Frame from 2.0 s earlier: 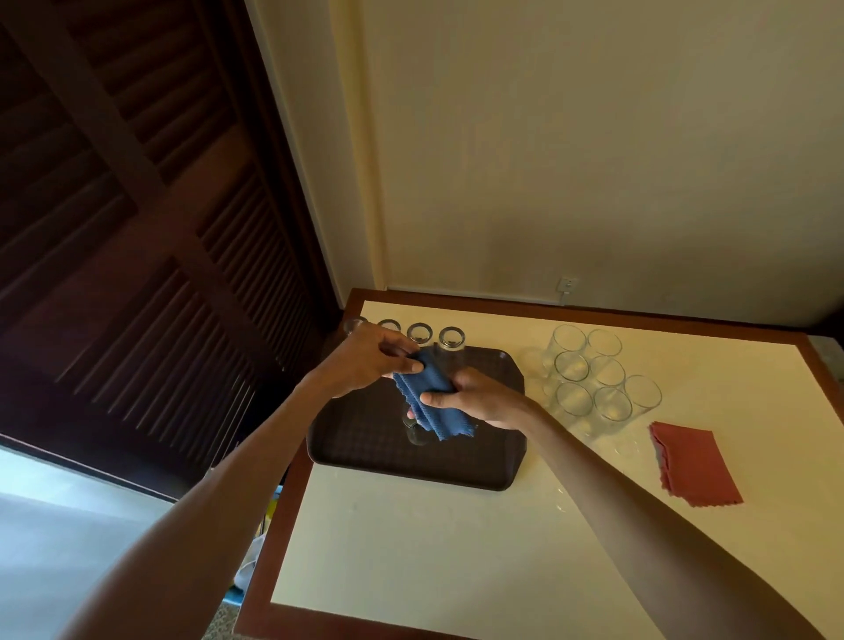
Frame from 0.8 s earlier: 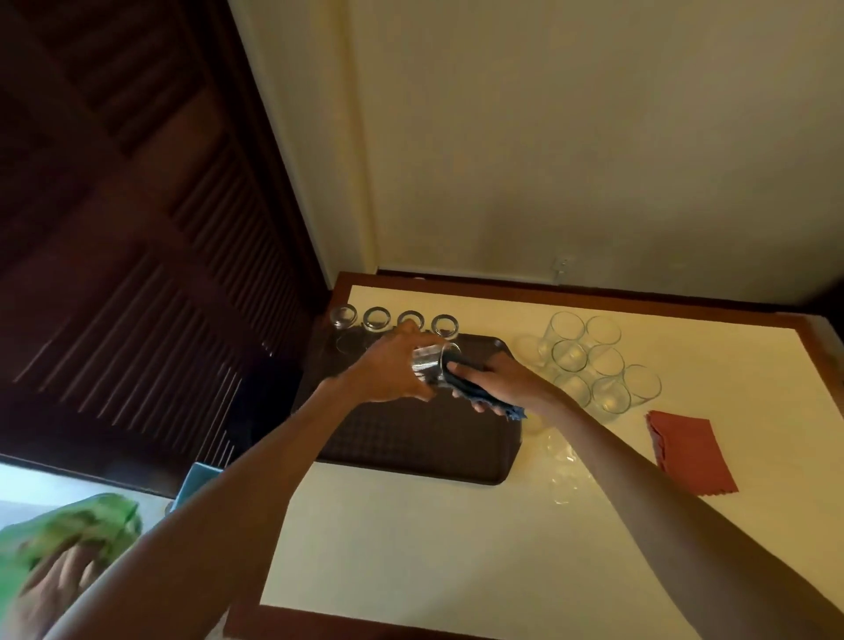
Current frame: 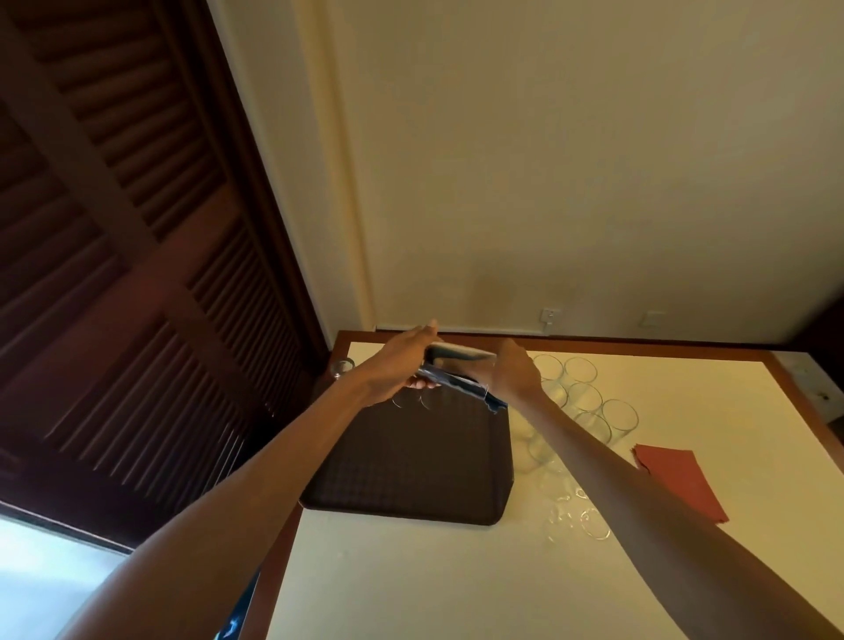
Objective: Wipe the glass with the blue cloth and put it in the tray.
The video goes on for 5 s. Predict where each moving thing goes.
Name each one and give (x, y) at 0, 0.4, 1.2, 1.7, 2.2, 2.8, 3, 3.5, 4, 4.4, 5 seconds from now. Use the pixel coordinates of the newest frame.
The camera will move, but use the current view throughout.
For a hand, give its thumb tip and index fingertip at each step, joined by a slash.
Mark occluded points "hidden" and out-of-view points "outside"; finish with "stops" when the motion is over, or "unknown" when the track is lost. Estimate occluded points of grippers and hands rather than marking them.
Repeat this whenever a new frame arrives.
blue cloth: (462, 381) (457, 372) (444, 357) (441, 338) (430, 321) (429, 323) (441, 330) (436, 316) (436, 312) (451, 323) (445, 325)
clear drinking glass: (456, 368) (449, 361) (439, 341) (434, 327) (427, 327) (426, 326) (436, 316) (434, 318) (432, 313) (443, 303) (435, 300)
left hand: (435, 326)/(445, 358) (424, 320)/(439, 343) (413, 291)/(415, 325) (403, 279)/(411, 313) (411, 282)/(422, 311) (413, 272)/(420, 306) (413, 247)/(418, 295) (413, 261)/(424, 299) (412, 265)/(428, 296) (417, 245)/(423, 277) (418, 241)/(422, 274)
right hand: (449, 361)/(487, 375) (441, 354)/(453, 358) (419, 328)/(427, 359) (434, 323)/(449, 327) (460, 305)/(459, 312) (465, 307)/(465, 315) (432, 319)/(443, 335) (465, 297)/(466, 304) (473, 297)/(470, 302) (438, 306)/(438, 334) (426, 303)/(428, 331)

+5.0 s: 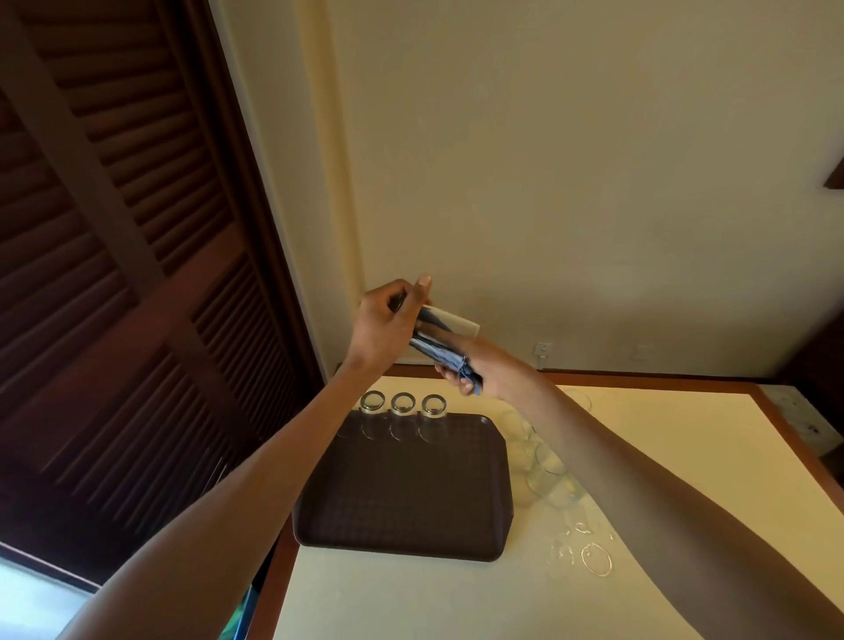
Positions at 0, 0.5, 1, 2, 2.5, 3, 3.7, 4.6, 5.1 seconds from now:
blue cloth: (447, 356) (441, 343) (434, 344) (486, 414) (557, 417) (549, 400) (576, 404) (608, 412) (516, 373)
clear drinking glass: (439, 333) (439, 333) (431, 348) (428, 342) (466, 383) (468, 414) hidden (463, 421) (463, 421)
clear drinking glass: (545, 480) (545, 480) (545, 480) (545, 480) (545, 480) (545, 480) (545, 480) (516, 458) (480, 344)
left hand: (423, 278)/(425, 308) (419, 280)/(416, 316) (416, 300)/(425, 329) (401, 294)/(414, 316) (455, 354)/(449, 364) (482, 411)/(471, 391) (504, 413)/(491, 388) (556, 454)/(528, 434) (512, 344)/(491, 325)
right hand: (429, 336)/(430, 362) (441, 323)/(452, 333) (456, 332)/(466, 340) (480, 395)/(467, 408) (554, 401)/(544, 405) (551, 389)/(547, 391) (570, 383)/(568, 400) (621, 384)/(606, 397) (535, 334)/(507, 348)

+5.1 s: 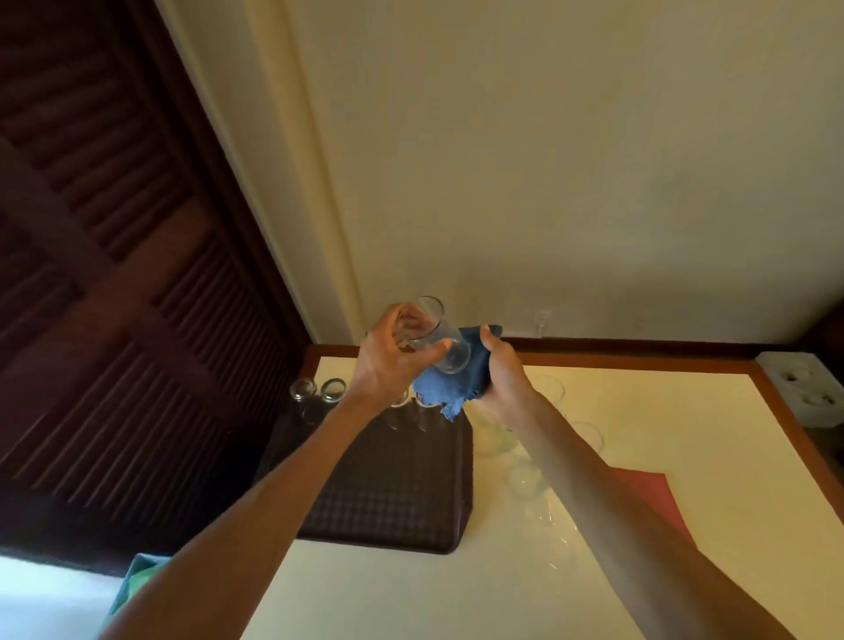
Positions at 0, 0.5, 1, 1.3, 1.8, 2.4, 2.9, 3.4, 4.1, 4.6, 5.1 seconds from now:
blue cloth: (458, 373) (394, 353) (315, 332) (272, 344) (302, 301) (306, 294) (287, 319) (291, 362) (290, 369) (307, 337) (294, 288)
clear drinking glass: (433, 335) (315, 313) (289, 343) (279, 320) (274, 342) (290, 326) (293, 314) (283, 311) (275, 318) (289, 316) (274, 317)
left hand: (447, 345)/(426, 323) (332, 314)/(314, 295) (271, 295)/(329, 315) (262, 293)/(312, 316) (271, 294)/(310, 315) (272, 274)/(331, 301) (270, 278)/(322, 304) (250, 255)/(303, 291) (249, 263)/(289, 296) (249, 261)/(312, 288) (260, 276)/(303, 300)
right hand: (480, 330)/(450, 346) (410, 314)/(399, 332) (297, 302)/(310, 303) (266, 351)/(301, 307) (304, 280)/(318, 280) (297, 277)/(304, 285) (275, 323)/(297, 307) (291, 316)/(295, 337) (300, 316)/(285, 345) (325, 280)/(294, 313) (273, 283)/(299, 289)

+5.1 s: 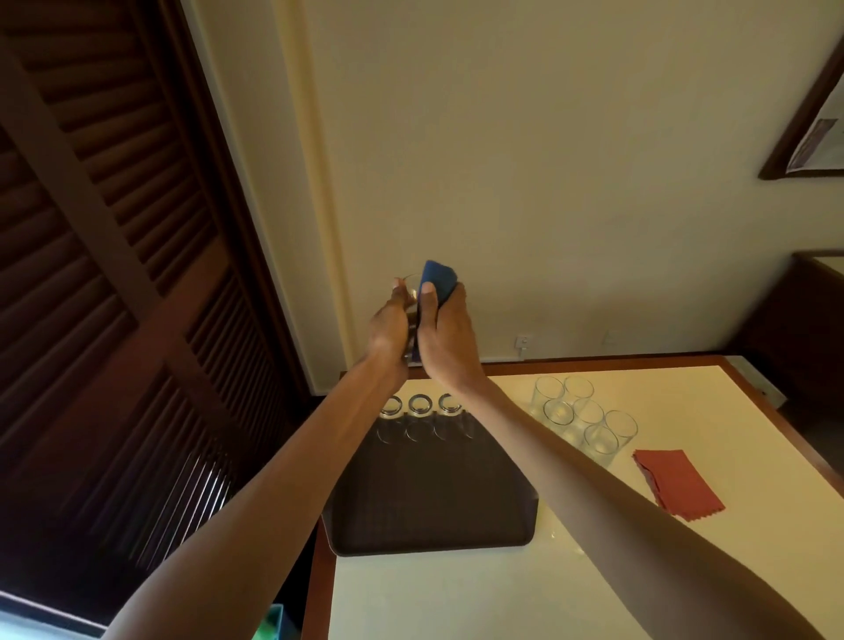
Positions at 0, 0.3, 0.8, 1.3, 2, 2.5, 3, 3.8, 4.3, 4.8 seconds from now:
blue cloth: (435, 290) (430, 333) (439, 288) (421, 318) (433, 316) (443, 347) (472, 313) (463, 346) (473, 318) (480, 293)
clear drinking glass: (414, 317) (423, 310) (419, 311) (421, 307) (431, 302) (433, 309) (460, 320) stops
left hand: (399, 283)/(430, 303) (420, 267)/(433, 293) (395, 280)/(431, 295) (404, 267)/(412, 293) (407, 263)/(427, 285) (434, 263)/(443, 292) (441, 282)/(470, 300) (456, 273)/(445, 297) (456, 273)/(472, 301) (445, 286)/(473, 300)
right hand: (425, 285)/(431, 292) (454, 278)/(418, 319) (436, 270)/(432, 286) (418, 308)/(424, 308) (429, 304)/(435, 308) (459, 287)/(426, 329) (491, 263)/(460, 305) (470, 287)/(436, 324) (490, 270)/(460, 305) (477, 276)/(473, 293)

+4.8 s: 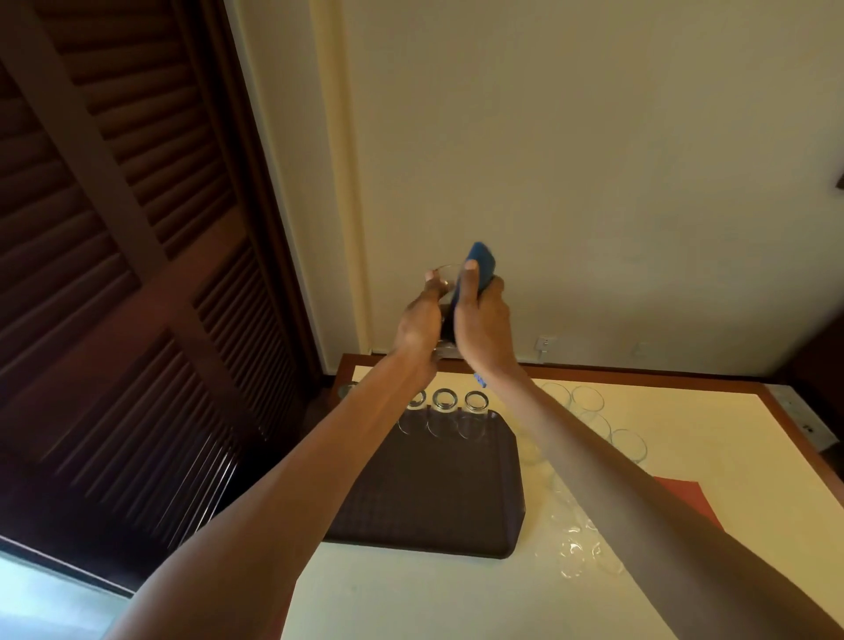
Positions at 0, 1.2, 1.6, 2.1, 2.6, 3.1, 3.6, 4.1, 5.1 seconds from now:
blue cloth: (472, 284) (477, 285) (473, 336) (488, 312) (488, 290) (458, 358) (489, 322) (495, 323) (507, 320)
clear drinking glass: (447, 309) (460, 302) (469, 301) (483, 305) (472, 304) (467, 283) (471, 296) (470, 296) (489, 287)
left hand: (433, 273)/(465, 292) (443, 257)/(470, 286) (476, 254)/(471, 289) (466, 248)/(488, 283) (485, 250)/(495, 279) (481, 234)/(453, 250) (461, 253)/(446, 279) (453, 255)/(447, 288) (475, 238)/(461, 268)
right hand: (468, 265)/(465, 283) (475, 267)/(478, 281) (496, 273)/(452, 310) (519, 255)/(473, 298) (500, 260)/(477, 283) (497, 295)/(449, 315) (517, 274)/(487, 303) (510, 275)/(487, 297) (519, 269)/(503, 304)

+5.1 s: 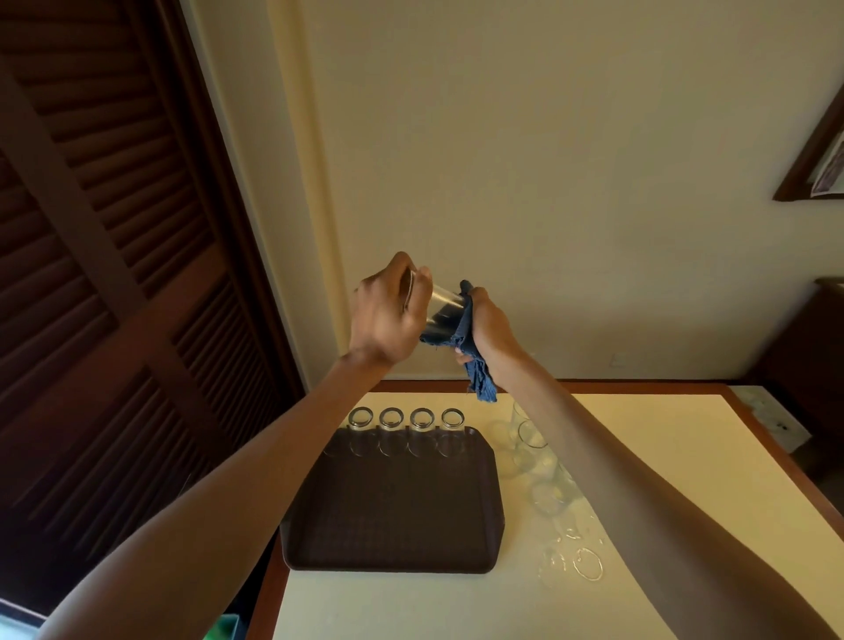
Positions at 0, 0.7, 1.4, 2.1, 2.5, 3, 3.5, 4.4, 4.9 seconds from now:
blue cloth: (462, 337) (459, 332) (468, 341) (466, 427) (471, 498) (466, 499) (443, 447) (415, 386) (410, 408)
clear drinking glass: (434, 307) (433, 303) (441, 305) (407, 391) (407, 487) (405, 502) (396, 515) stops
left hand: (423, 264)/(414, 291) (414, 265)/(409, 296) (432, 261)/(420, 290) (400, 360)/(385, 370) (420, 484)/(402, 471) (417, 526)/(402, 477) (425, 417)/(417, 427) (399, 396)/(396, 374) (397, 395)/(370, 397)
right hand: (470, 290)/(456, 322) (474, 279)/(451, 318) (469, 301)/(454, 332) (471, 380)/(463, 402) (475, 449)/(472, 470) (462, 471)/(465, 474) (451, 415)/(440, 425) (424, 396)/(428, 376) (427, 408)/(424, 412)

